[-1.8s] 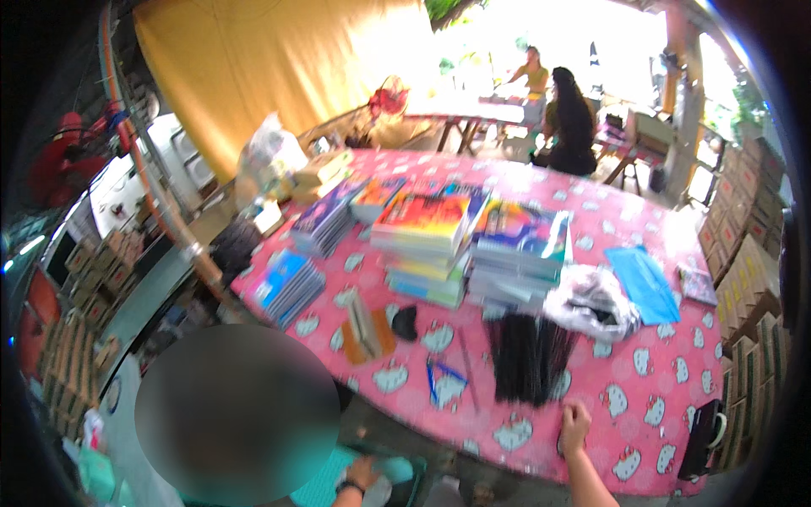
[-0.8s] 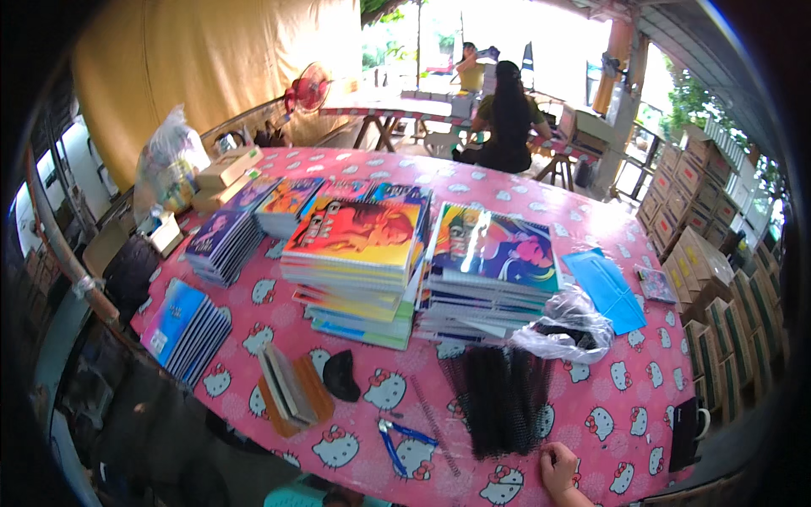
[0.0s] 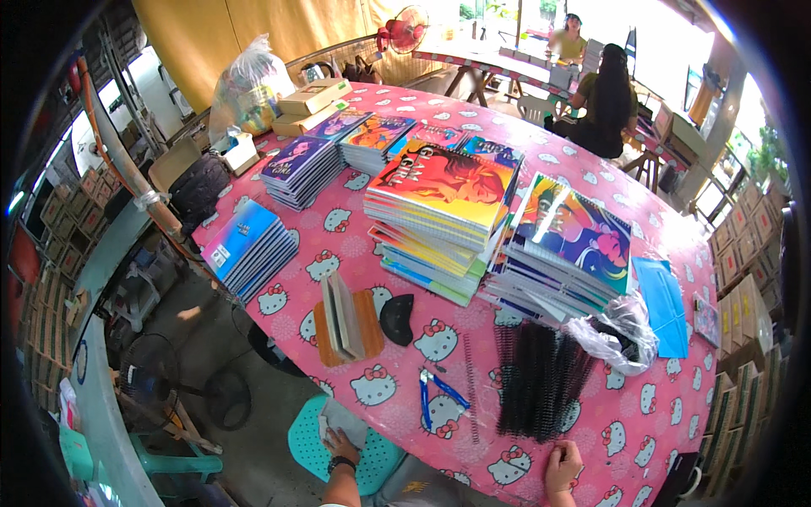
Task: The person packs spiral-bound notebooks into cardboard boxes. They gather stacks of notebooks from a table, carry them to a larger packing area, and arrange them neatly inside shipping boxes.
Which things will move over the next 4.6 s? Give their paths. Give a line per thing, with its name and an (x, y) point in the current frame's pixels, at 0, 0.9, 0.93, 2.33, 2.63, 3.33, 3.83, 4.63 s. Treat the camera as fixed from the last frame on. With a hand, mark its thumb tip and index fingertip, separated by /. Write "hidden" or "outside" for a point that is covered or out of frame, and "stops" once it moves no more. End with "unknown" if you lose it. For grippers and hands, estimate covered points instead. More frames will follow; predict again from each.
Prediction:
Glam Girl notebook with orange front and blue back: (446, 181) (446, 181) (446, 181) (446, 181) (446, 181) (439, 179) (388, 319) (357, 331)
wooden slotted binding stand: (346, 322) (346, 322) (346, 322) (346, 322) (346, 322) (382, 346) (361, 339) (361, 339)
teal plastic stool: (345, 444) (325, 401) (326, 400) (362, 411) stops
left hand: (361, 444)/(344, 423) (313, 370)/(307, 362) (309, 366)/(303, 358) (320, 313)/(318, 303) (333, 306)/(332, 294) (358, 328)/(347, 269) (339, 279)/(341, 263) (329, 276)/(340, 274)
right hand: (561, 452)/(561, 449) (583, 457)/(584, 453) (586, 458)/(587, 455) (457, 394)/(462, 391) outside (428, 206)/(435, 196) (405, 380)/(422, 369) (418, 346)/(416, 335)

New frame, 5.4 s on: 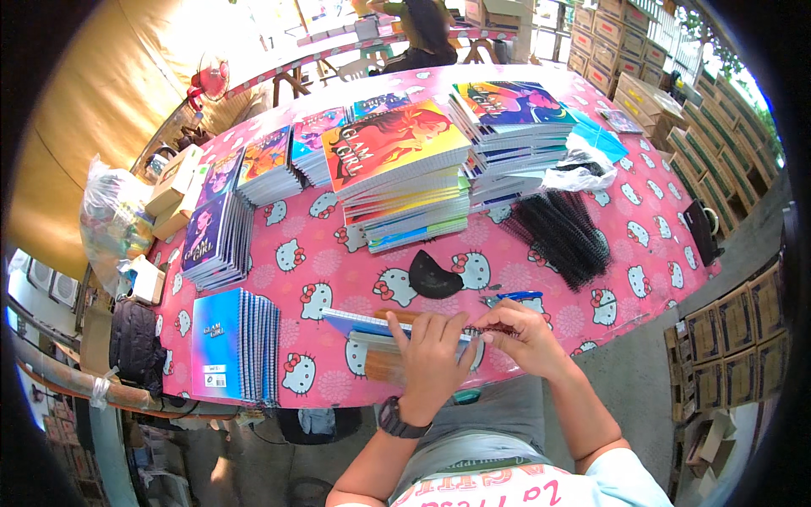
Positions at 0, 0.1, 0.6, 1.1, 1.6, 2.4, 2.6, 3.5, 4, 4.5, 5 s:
Glam Girl notebook with orange front and blue back: (393, 331) (390, 328) (381, 333) (383, 333) (376, 337) (365, 337) (384, 330) (399, 331) (425, 336) stops
wooden slotted binding stand: (399, 355) (399, 355) (399, 355) (399, 355) (399, 355) (399, 355) (393, 361) (392, 360) (412, 361) stops
black rubber pad: (433, 276) (433, 276) (433, 276) (433, 276) (452, 266) (460, 299) (437, 331) (412, 319) (419, 343) (401, 322) (391, 294)
black spiral coil: (509, 333) (506, 331) (493, 345) (496, 358) (504, 369) (491, 349) (490, 350) (511, 357) (496, 365) (478, 357) (448, 338)
left hand: (474, 341)/(464, 323) (464, 343)/(460, 327) (453, 352)/(450, 346) (466, 347)/(469, 334) (466, 340)/(462, 324) (448, 337)/(442, 325) (435, 345)/(426, 329) (381, 332)/(341, 302) (389, 316)/(370, 291) stops
right hand: (485, 337)/(479, 325) (487, 335)/(479, 323) (486, 347)/(469, 339) (508, 313)/(508, 279) (462, 290)/(470, 265) (488, 314)/(472, 291) (498, 330)/(471, 320) (478, 317)/(455, 311) (520, 324)/(476, 326) (462, 316)/(445, 313) (423, 295)/(420, 292)

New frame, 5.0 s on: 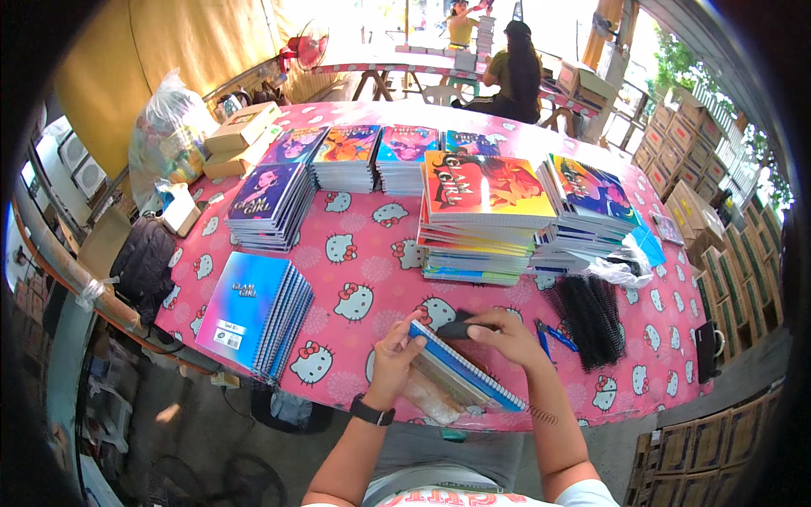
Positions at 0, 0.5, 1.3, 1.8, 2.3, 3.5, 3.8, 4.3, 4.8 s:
Glam Girl notebook with orange front and blue back: (465, 369) (474, 375) (491, 388) (384, 314) (236, 301) (230, 304) (228, 310) (217, 315) (221, 305)
wooden slotted binding stand: (441, 388) (441, 388) (441, 388) (441, 388) (436, 380) (455, 364) stops
black rubber pad: (461, 326) (497, 350) (506, 364) (514, 376) stops
black spiral coil: (489, 380) (486, 372) (502, 379) (382, 281) (274, 311) (267, 312) (255, 314) (249, 320) (256, 300)
left hand: (428, 341)/(421, 312) (440, 346)/(439, 321) (484, 374)/(481, 357) (294, 315)/(289, 306) (195, 330)/(185, 318) (188, 329)/(178, 322) (186, 332)/(182, 334) (185, 337)/(184, 334) (247, 352)/(243, 334)
right hand: (471, 335)/(463, 331) (477, 359)/(480, 321) (482, 377)/(499, 365) (568, 353)/(601, 297) (469, 380)/(475, 351) (537, 367)/(537, 359) (537, 367)/(537, 359) (535, 366)/(533, 361) (532, 364)/(530, 364)

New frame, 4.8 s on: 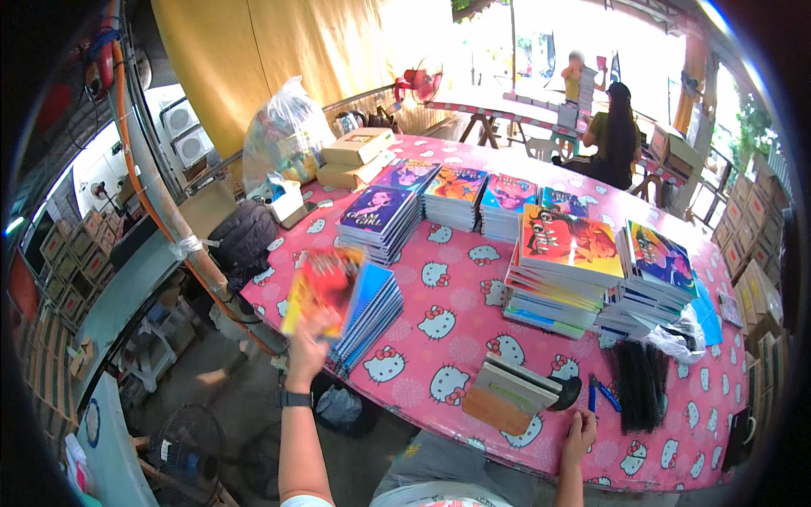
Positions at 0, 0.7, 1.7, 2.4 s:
Glam Girl notebook with orange front and blue back: (324, 292) (336, 298) stops
black spiral coil: (354, 298) (367, 302) (370, 309) (369, 309)
left hand: (335, 336)/(337, 320) (349, 338)/(346, 325) (297, 309)/(287, 302) (287, 300)/(289, 300)

